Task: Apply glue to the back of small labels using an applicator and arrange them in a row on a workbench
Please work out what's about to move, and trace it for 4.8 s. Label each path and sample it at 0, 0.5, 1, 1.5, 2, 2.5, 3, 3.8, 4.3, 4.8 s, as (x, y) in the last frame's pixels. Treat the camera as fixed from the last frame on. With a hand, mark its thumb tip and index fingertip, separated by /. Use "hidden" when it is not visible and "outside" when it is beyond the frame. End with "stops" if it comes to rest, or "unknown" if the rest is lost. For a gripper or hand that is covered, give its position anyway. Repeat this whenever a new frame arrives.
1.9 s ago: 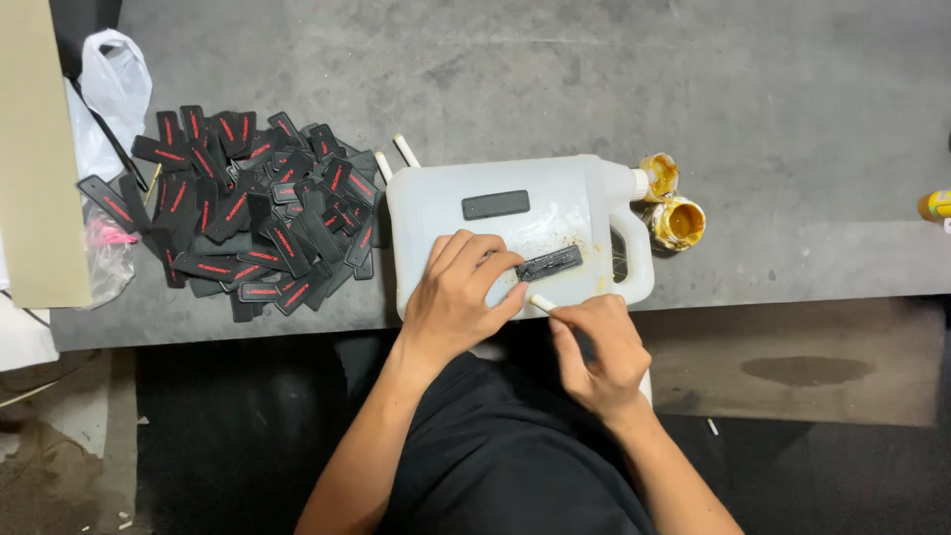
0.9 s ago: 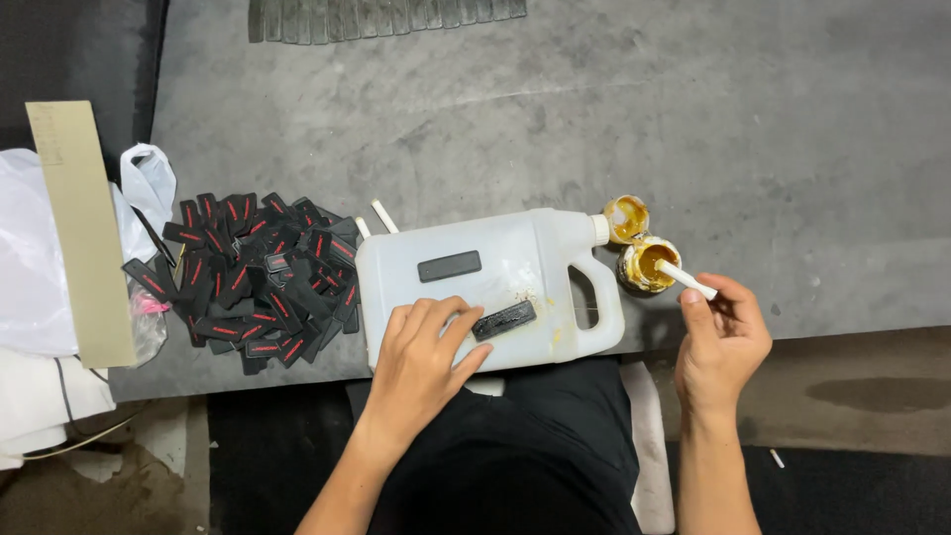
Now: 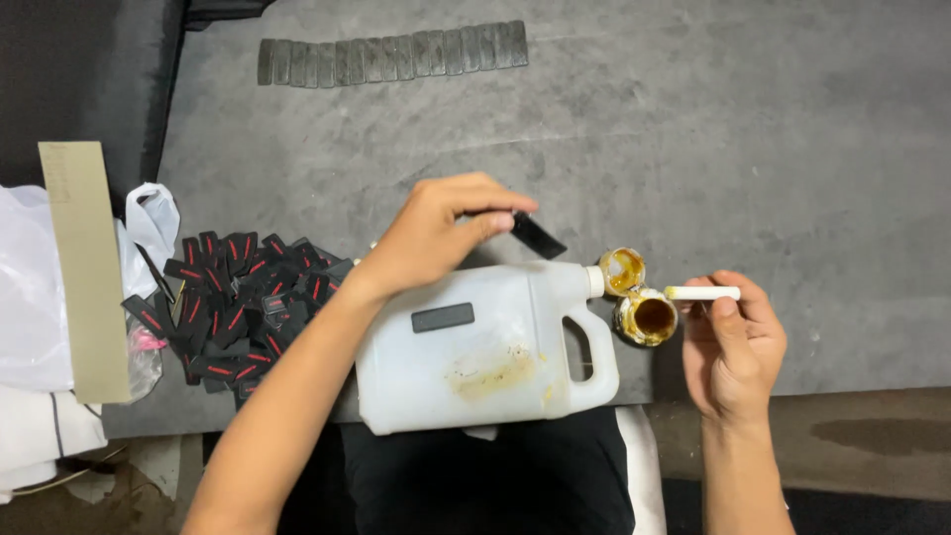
white glue applicator stick: (703, 293) (626, 90) (568, 40) (562, 39) (607, 154) (654, 340) (664, 328) (755, 327) (695, 362) (832, 404)
black rectangular label: (536, 235) (553, 50) (542, 42) (537, 46) (537, 46) (537, 46) hidden hidden hidden hidden
black rectangular label: (443, 317) (443, 317) (443, 317) (443, 317) (443, 317) (447, 328) (491, 375) stops
left hand: (511, 219)/(533, 204) (548, 21)/(556, 28) (531, 5)/(530, 21) outside (427, 247)/(435, 232) (432, 346)/(431, 329) (469, 395)/(467, 383) (451, 387)/(457, 376) stops
right hand: (723, 302)/(717, 276) (626, 88)/(638, 73) (579, 46)/(570, 37) (571, 42)/(561, 29) (621, 152)/(626, 126) (667, 342)/(677, 317) (671, 328)/(678, 320) (786, 329)/(776, 344) (713, 358)/(710, 354) (847, 428)/(870, 416)

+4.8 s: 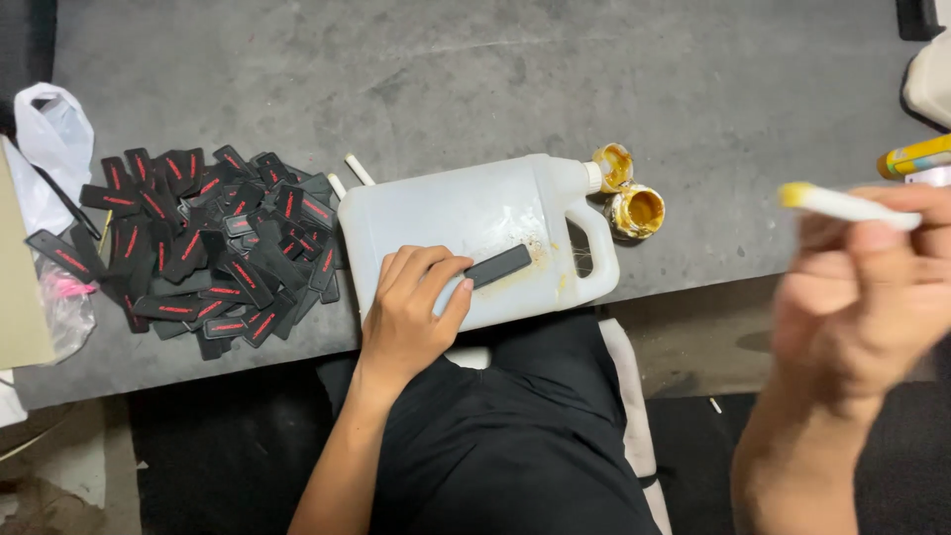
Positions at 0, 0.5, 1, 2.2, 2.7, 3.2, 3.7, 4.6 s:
white glue applicator stick: (850, 207) (522, 259) (502, 269) (471, 283) (528, 267) (505, 279) (515, 273) (492, 268)
left hand: (466, 279)/(466, 266) (471, 280)/(467, 270) (424, 267)/(438, 239) (408, 263)/(428, 236) (414, 265)/(430, 237) (424, 265)/(435, 238) (426, 265)/(435, 238) (467, 294)/(466, 261)
right hand: (867, 221)/(883, 209) (532, 262)/(530, 258) (518, 276)/(509, 274) (492, 293)/(477, 294) (545, 273)/(538, 273) (520, 287)/(510, 288) (529, 285)/(522, 285) (507, 276)/(500, 274)

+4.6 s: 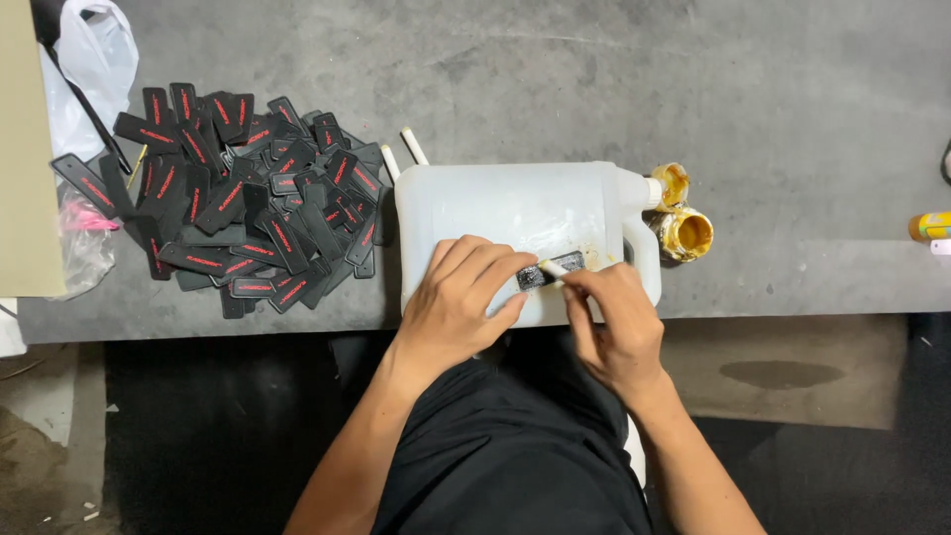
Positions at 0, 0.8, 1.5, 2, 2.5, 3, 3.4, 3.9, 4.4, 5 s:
white glue applicator stick: (556, 270) (595, 259) (586, 269) (539, 286) (537, 276) (582, 280) (555, 334) (650, 309) (737, 239) (681, 33)
black rectangular label: (550, 270) (550, 271) (550, 271) (550, 271) (550, 271) (550, 271) (550, 271) (557, 280) (615, 166) outside
left hand: (523, 293)/(532, 260) (524, 287)/(532, 258) (511, 282)/(529, 254) (474, 269)/(517, 244) (469, 269)/(515, 242) (478, 271)/(519, 245) (516, 289)/(521, 259) (530, 298)/(534, 283) (594, 152)/(609, 136) outside
right hand: (569, 282)/(563, 278) (611, 264)/(606, 263) (600, 280)/(593, 276) (551, 295)/(547, 293) (553, 289)/(543, 284) (591, 293)/(582, 292) (569, 348)/(562, 343) (669, 322)/(663, 317) (754, 249)/(758, 237) (676, 27)/(691, 11)

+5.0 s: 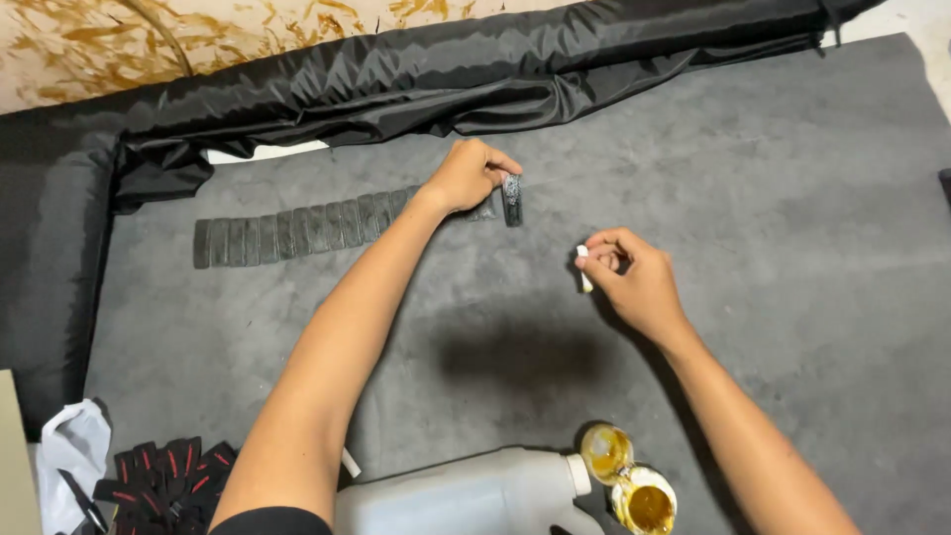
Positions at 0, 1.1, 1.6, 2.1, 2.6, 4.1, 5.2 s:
white glue applicator stick: (584, 269) (522, 219) (525, 202) (524, 203) (535, 207) outside outside
left hand: (503, 176)/(519, 170) (490, 146)/(507, 152) (485, 155)/(510, 156) (487, 153)/(512, 147) (445, 132)/(470, 125) outside outside
right hand: (578, 263)/(587, 248) (516, 228)/(516, 216) (522, 208)/(520, 200) (522, 209)/(521, 203) (535, 210)/(528, 194) outside outside

